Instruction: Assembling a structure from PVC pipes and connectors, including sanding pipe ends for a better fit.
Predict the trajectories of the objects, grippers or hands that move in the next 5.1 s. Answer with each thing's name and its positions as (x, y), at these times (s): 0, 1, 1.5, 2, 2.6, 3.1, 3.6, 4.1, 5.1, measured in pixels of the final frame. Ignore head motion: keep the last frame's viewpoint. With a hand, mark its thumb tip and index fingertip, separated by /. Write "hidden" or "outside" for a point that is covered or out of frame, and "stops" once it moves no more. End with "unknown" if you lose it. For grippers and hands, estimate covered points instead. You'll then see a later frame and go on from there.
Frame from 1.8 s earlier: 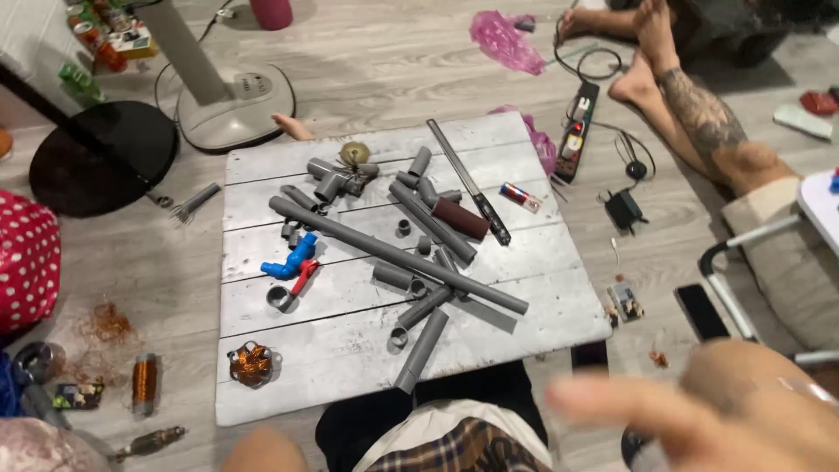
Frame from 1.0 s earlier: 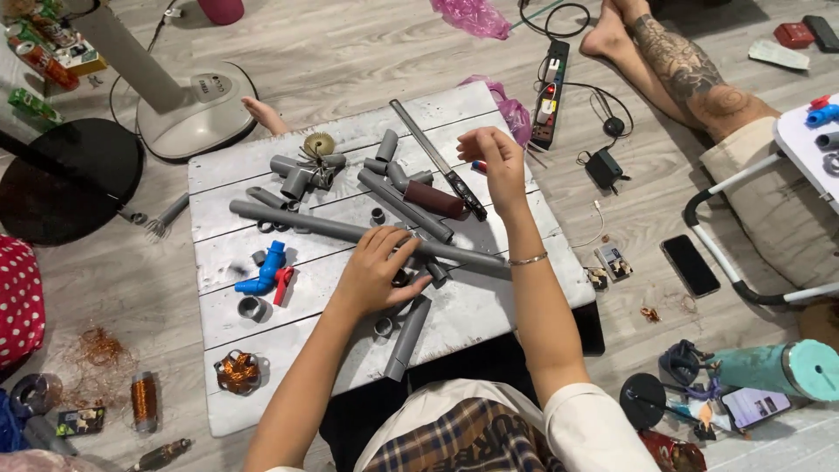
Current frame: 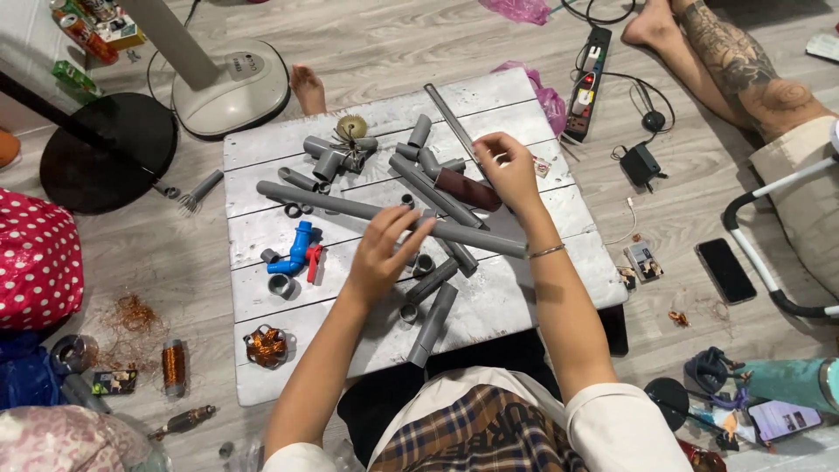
long gray PVC pipe: (391, 219) (343, 207) (339, 209) (312, 205) (312, 209) (312, 204) (311, 203) (309, 202) (311, 211)
rolled reddish-brown sandpaper: (468, 190) (455, 179) (478, 155) (461, 172) (461, 168) (462, 170) (456, 172) (459, 174) (458, 179)
left hand: (422, 231)/(437, 223) (383, 209)/(402, 197) (382, 211)/(401, 194) (351, 199)/(364, 178) (353, 202)/(366, 178) (352, 203)/(365, 178) (348, 197)/(360, 175) (348, 199)/(362, 178) (354, 203)/(366, 178)
right hand: (472, 147)/(473, 143) (451, 194)/(466, 193) (473, 151)/(476, 147) (464, 165)/(454, 160) (445, 184)/(446, 158) (452, 187)/(450, 163) (447, 173)/(442, 159) (447, 184)/(442, 165) (458, 158)/(445, 163)

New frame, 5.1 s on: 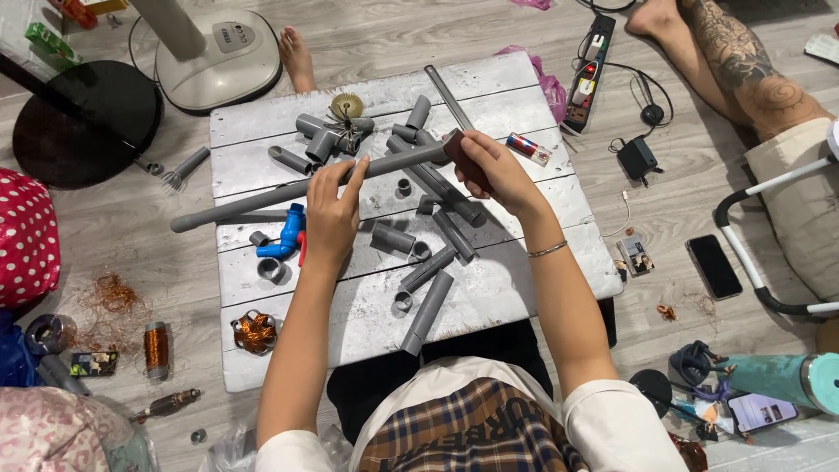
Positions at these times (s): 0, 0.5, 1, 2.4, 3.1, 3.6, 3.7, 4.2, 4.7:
left hand: (355, 181)/(369, 156) (355, 182)/(369, 156) (359, 188)/(378, 164) (351, 182)/(366, 155) (353, 186)/(370, 162) (354, 184)/(371, 159) (356, 184)/(371, 160) (354, 184)/(369, 157) (367, 187)/(384, 164)
right hand: (466, 138)/(451, 143) (469, 136)/(459, 143) (471, 170)/(474, 167) (467, 133)/(453, 147) (461, 154)/(462, 148) (461, 149)/(458, 152) (460, 149)/(457, 152) (454, 142)/(456, 142) (478, 144)/(459, 142)

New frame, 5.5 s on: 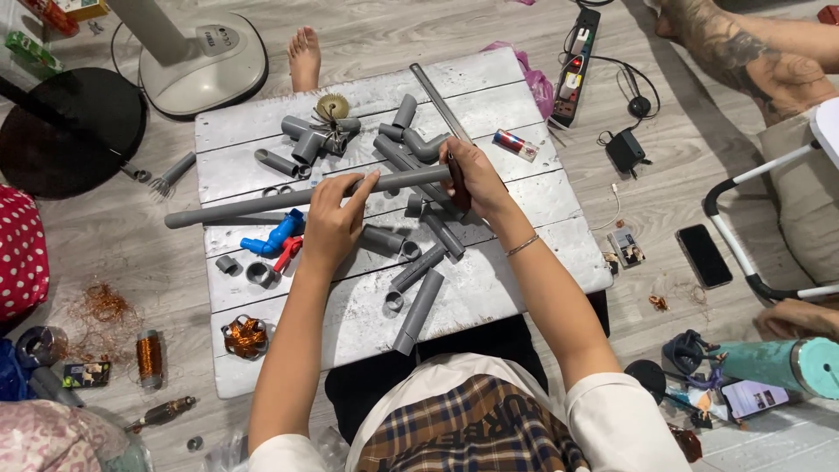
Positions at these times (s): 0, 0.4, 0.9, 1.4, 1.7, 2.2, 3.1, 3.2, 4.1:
rolled reddish-brown sandpaper: (458, 181) (460, 179) (458, 172) (459, 160) (466, 154) (466, 169) stops
left hand: (362, 192)/(378, 171) (362, 193)/(377, 173) (359, 190)/(374, 170) (358, 190)/(374, 169) (361, 192)/(376, 168) (378, 197)/(380, 175) stops

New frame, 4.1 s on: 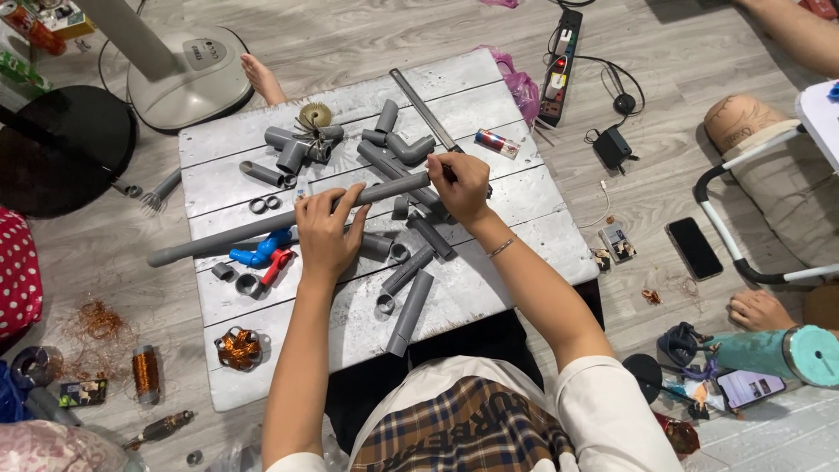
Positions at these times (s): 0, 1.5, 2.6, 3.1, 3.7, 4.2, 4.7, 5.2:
long gray PVC pipe: (290, 218) (292, 205) (367, 171) (367, 172) (367, 169) (367, 160) (368, 162) (397, 159)
rolled reddish-brown sandpaper: (448, 173) (442, 174) (524, 132) (527, 131) (520, 135) (519, 135) (519, 135) (550, 131)
left hand: (368, 203)/(363, 182) (381, 200)/(372, 177) (382, 207)/(364, 168) (373, 201)/(345, 163) (375, 204)/(354, 168) (305, 179)/(278, 149) (265, 173)/(224, 161) (285, 180)/(260, 166)
right hand: (427, 153)/(429, 165) (415, 176)/(425, 174) (513, 116)/(516, 130) (516, 120)/(518, 129) (509, 130)/(513, 138) (508, 132)/(515, 138) (505, 130)/(513, 136) (536, 121)/(540, 129)

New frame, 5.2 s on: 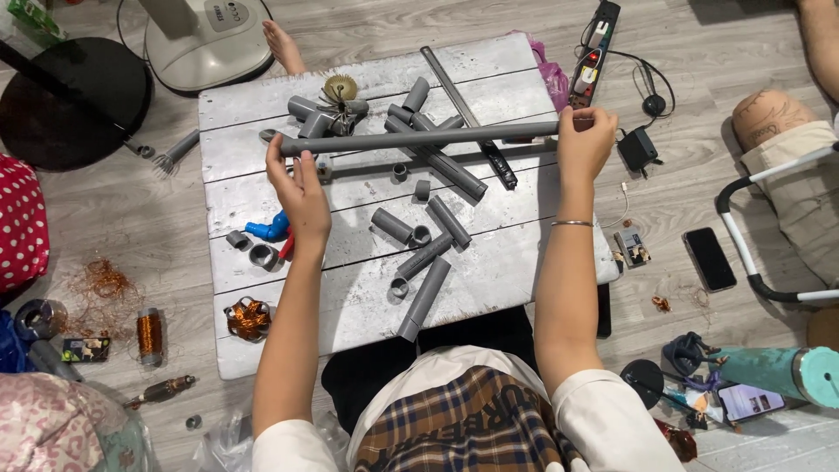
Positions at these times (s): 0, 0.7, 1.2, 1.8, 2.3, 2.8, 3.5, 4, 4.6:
long gray PVC pipe: (421, 138) (420, 139) (419, 142) (416, 136) (413, 137) (431, 129) (533, 169) (518, 139) (572, 170)
rolled reddish-brown sandpaper: (581, 122) (579, 125) (578, 129) (576, 123) (573, 123) (567, 152) (600, 150) (584, 148) (581, 146)
left hand: (306, 150)/(280, 133) (308, 152)/(280, 138) (279, 152)/(258, 136) (279, 151)/(260, 134) (285, 149)/(270, 135) (276, 154)/(237, 139) (401, 229)/(424, 237) (406, 243)/(424, 248) (379, 267)/(409, 264)
right hand: (567, 110)/(571, 118) (565, 121)/(566, 123) (564, 126)/(567, 124) (560, 122)/(565, 119) (557, 123)/(562, 118) (604, 96)/(612, 97) (677, 107)/(660, 92) (617, 104)/(617, 103) (620, 107)/(619, 105)

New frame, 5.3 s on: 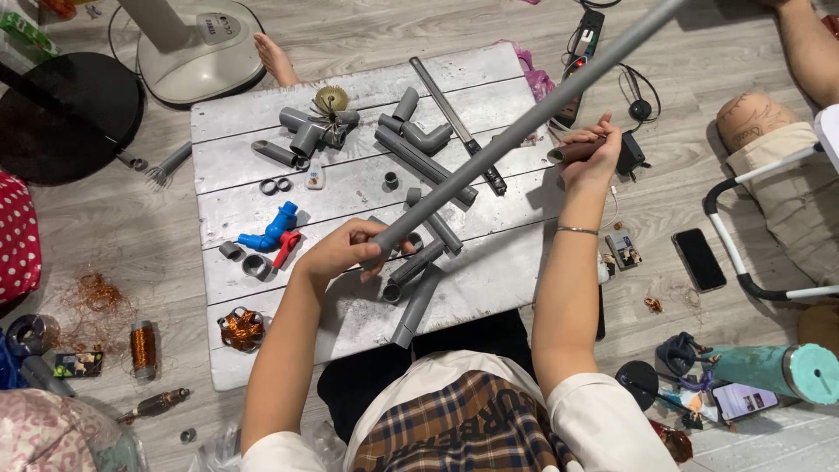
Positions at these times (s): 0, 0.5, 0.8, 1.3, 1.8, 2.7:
long gray PVC pipe: (520, 130) (495, 123) (502, 125) (476, 113) (461, 154) (392, 145)
rolled reddish-brown sandpaper: (575, 152) (574, 150) (574, 152) (568, 153) (541, 163) (517, 166)
left hand: (380, 249)/(403, 247) (382, 238)/(402, 233) (382, 240)/(402, 235) (357, 225)/(371, 217) (312, 221)/(333, 221) (248, 169)/(244, 141)
right hand: (603, 119)/(611, 111) (607, 119)/(613, 113) (612, 114)/(615, 114) (631, 103)/(605, 116) (597, 105)/(558, 85) (541, 103)/(512, 105)

